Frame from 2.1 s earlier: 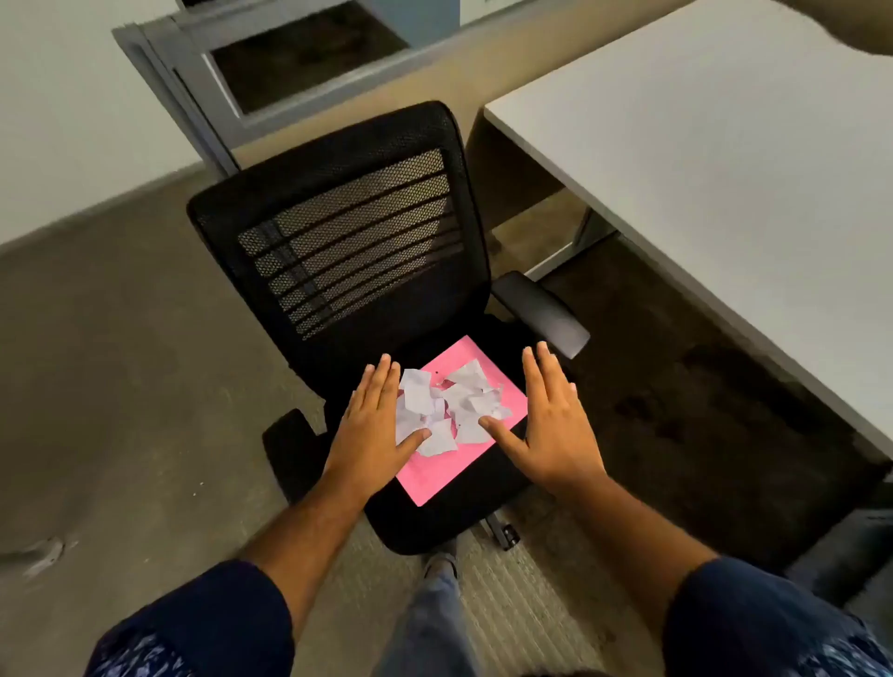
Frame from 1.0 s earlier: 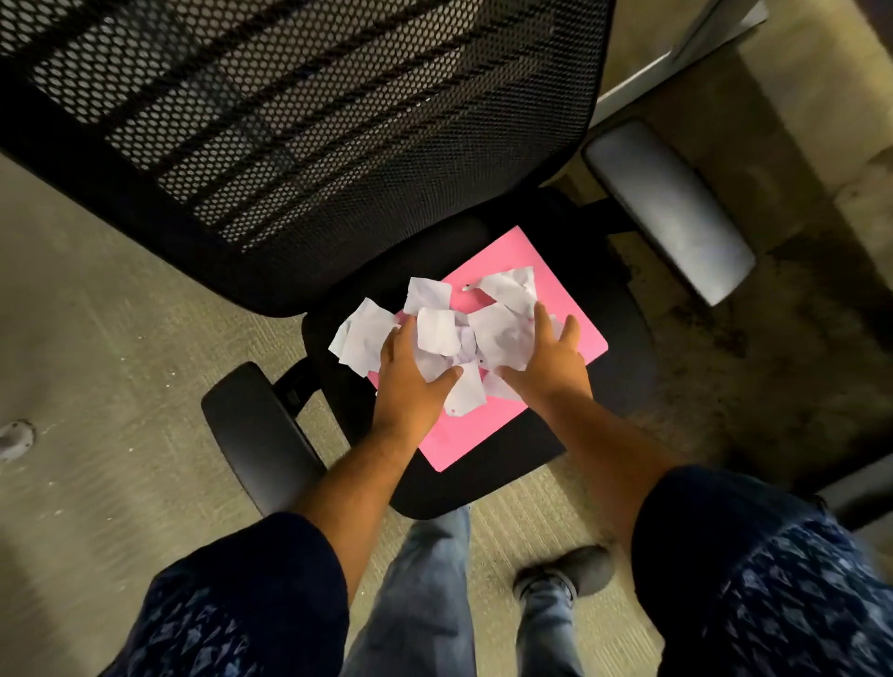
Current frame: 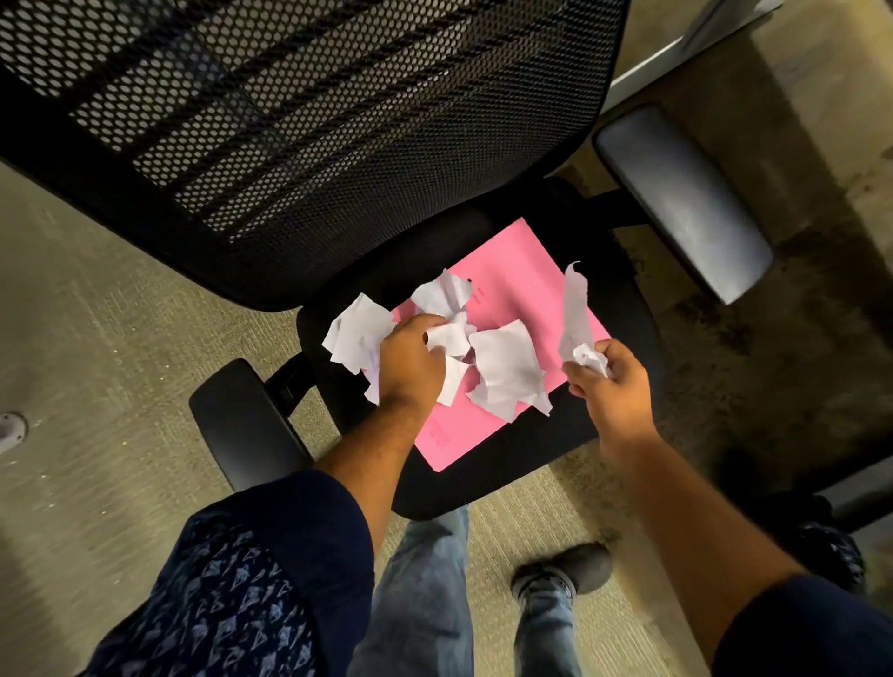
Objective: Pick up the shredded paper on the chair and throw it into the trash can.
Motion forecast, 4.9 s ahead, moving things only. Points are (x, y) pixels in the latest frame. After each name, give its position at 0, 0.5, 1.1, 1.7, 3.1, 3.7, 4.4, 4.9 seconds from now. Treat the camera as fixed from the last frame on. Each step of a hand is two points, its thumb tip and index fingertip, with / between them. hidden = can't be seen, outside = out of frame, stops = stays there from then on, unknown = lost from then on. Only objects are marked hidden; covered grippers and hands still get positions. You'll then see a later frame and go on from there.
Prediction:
bunch of white paper scraps: (513, 366) (516, 377) (497, 364) (544, 314) (563, 374) (602, 402) (797, 565) outside
bunch of white paper scraps: (446, 356) (445, 367) (445, 362) (443, 353) (459, 373) (494, 395) (707, 508) (881, 638)
left hand: (444, 349)/(442, 322) (442, 360)/(440, 351) (440, 355)/(433, 340) (448, 354)/(437, 336) (450, 388)/(444, 372) (496, 400)/(491, 381) (722, 535)/(704, 502) (870, 646)/(872, 633)
right hand: (567, 368)/(578, 362) (538, 406)/(537, 404) (515, 352)/(521, 356) (553, 324)/(563, 314) (572, 386)/(583, 374) (612, 419)/(622, 404) (833, 604)/(852, 600) outside

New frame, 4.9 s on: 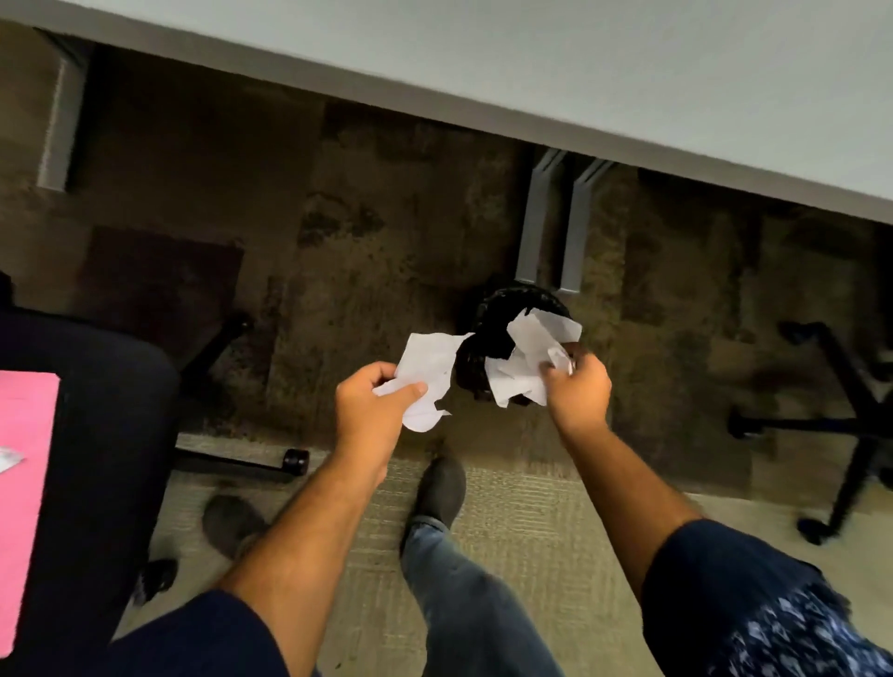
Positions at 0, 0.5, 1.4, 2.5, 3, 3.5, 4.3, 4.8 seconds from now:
bunch of white paper scraps: (533, 359) (558, 334) (531, 327) (531, 327) hidden hidden hidden hidden
bunch of white paper scraps: (426, 377) (477, 374) (523, 374) (559, 335) (514, 327) hidden hidden hidden
left hand: (422, 392)/(411, 382) (471, 387)/(466, 380) (521, 387)/(514, 370) (510, 348)/(507, 325) (457, 370)/(449, 350) (123, 444)/(111, 426) outside outside
right hand: (550, 366)/(552, 355) (575, 338)/(575, 328) (542, 352)/(523, 357) (564, 350)/(574, 343) (523, 368)/(523, 367) (275, 379)/(270, 369) outside outside

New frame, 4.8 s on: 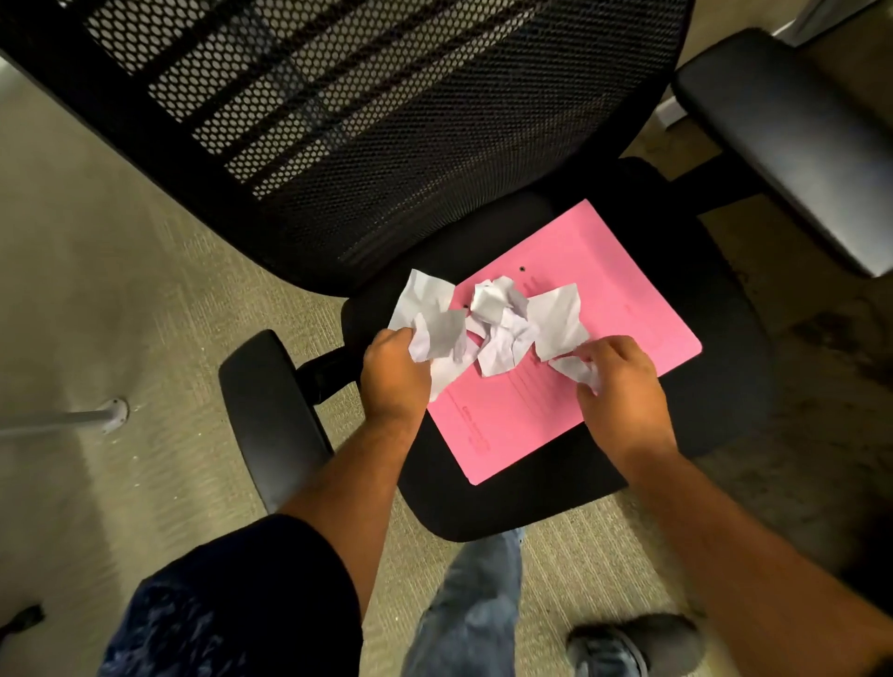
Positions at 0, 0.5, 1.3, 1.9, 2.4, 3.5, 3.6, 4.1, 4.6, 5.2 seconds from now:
bunch of white paper scraps: (527, 325) (527, 325) (514, 322) (531, 316) (551, 340) (712, 433) (762, 482) outside outside outside
bunch of white paper scraps: (433, 332) (440, 336) (439, 329) (452, 337) (466, 344) (616, 416) (667, 440) outside outside outside
left hand: (418, 359)/(418, 351) (440, 353)/(429, 359) (440, 376)/(452, 362) (435, 368)/(438, 350) (465, 370)/(436, 325) (604, 429)/(594, 421) (643, 450)/(631, 434) (877, 578)/(869, 561) outside outside
right hand: (590, 385)/(581, 356) (563, 367)/(559, 358) (508, 359)/(498, 348) (548, 332)/(537, 323) (563, 352)/(575, 301) (713, 438)/(724, 417) (760, 480)/(774, 459) outside outside outside

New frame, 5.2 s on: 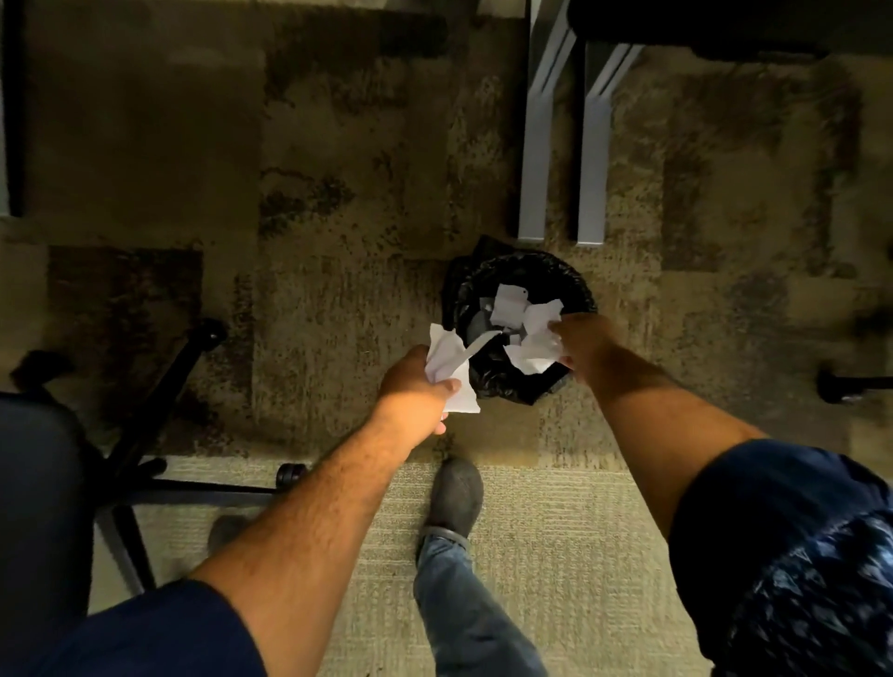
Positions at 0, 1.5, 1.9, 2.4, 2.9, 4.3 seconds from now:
bunch of white paper scraps: (534, 338) (466, 347) hidden hidden hidden hidden
bunch of white paper scraps: (451, 368) (453, 331) hidden hidden hidden hidden
left hand: (448, 379)/(434, 356) (360, 367)/(342, 328) (84, 495)/(48, 461) outside outside outside
right hand: (554, 323)/(562, 322) (460, 321)/(454, 313) (203, 361)/(184, 349) outside outside outside

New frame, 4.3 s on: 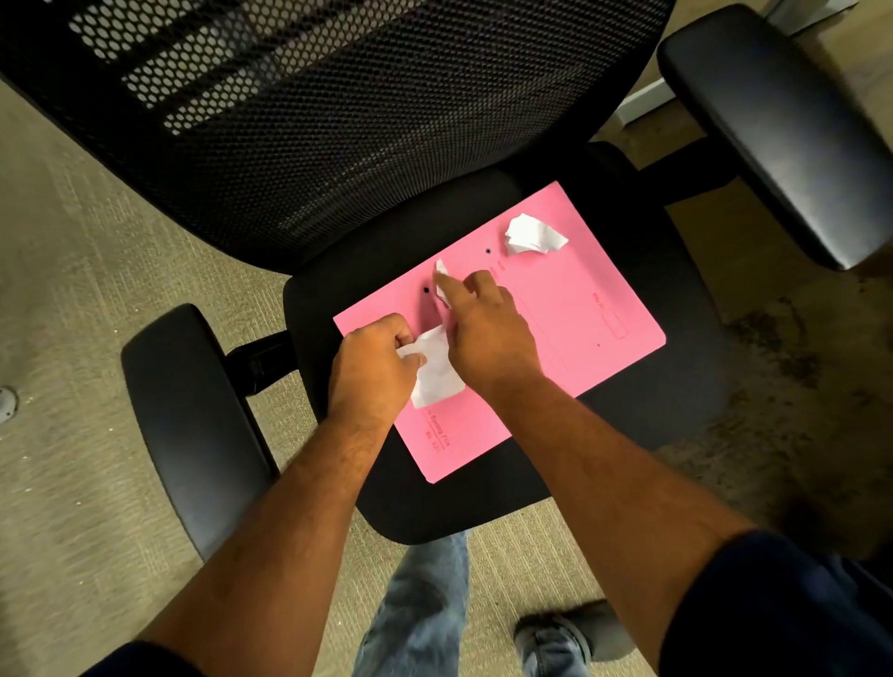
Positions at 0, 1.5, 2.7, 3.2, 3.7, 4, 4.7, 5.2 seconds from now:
torn white paper pieces: (433, 366) (436, 352) (830, 518) outside outside outside outside hidden
small crumpled white paper scrap: (533, 235) (501, 248) outside outside outside outside hidden hidden
left hand: (422, 359)/(412, 353) (429, 342)/(423, 330) (825, 495)/(834, 503) outside/(890, 651) outside outside outside outside
right hand: (444, 331)/(441, 273) (518, 259)/(517, 258) outside outside outside outside outside outside

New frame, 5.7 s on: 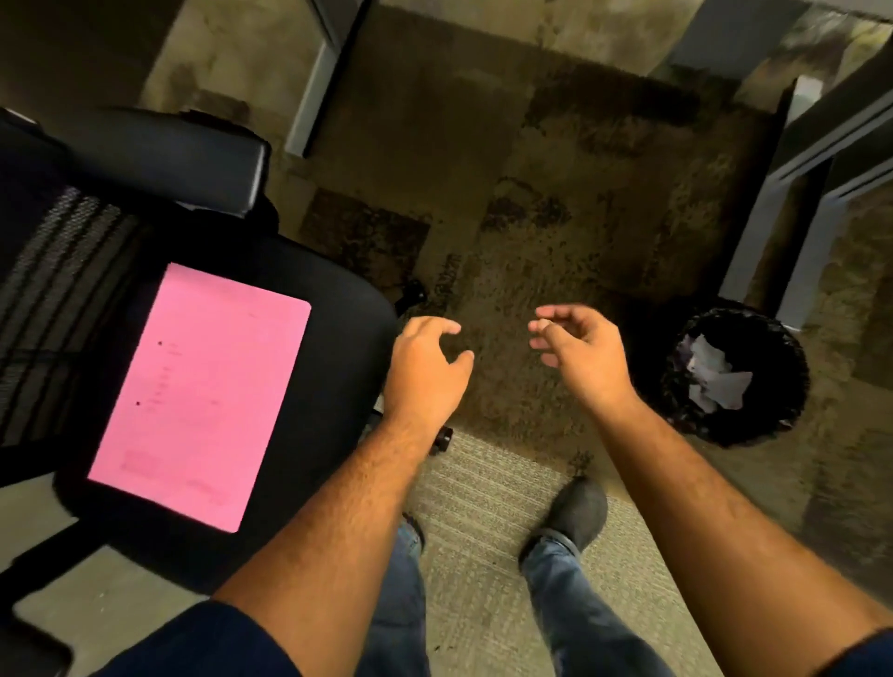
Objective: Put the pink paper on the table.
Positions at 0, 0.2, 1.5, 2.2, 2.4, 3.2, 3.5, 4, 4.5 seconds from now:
pink paper folder: (202, 395) (202, 395) (263, 393) (226, 241) (170, 83) outside outside outside outside
left hand: (468, 350)/(461, 329) (349, 353)/(338, 331) (120, 368)/(134, 376) outside outside unknown
right hand: (541, 325)/(537, 317) (438, 346)/(434, 338) (260, 416)/(271, 411) (146, 244)/(200, 251) (43, 33)/(94, 50) unknown

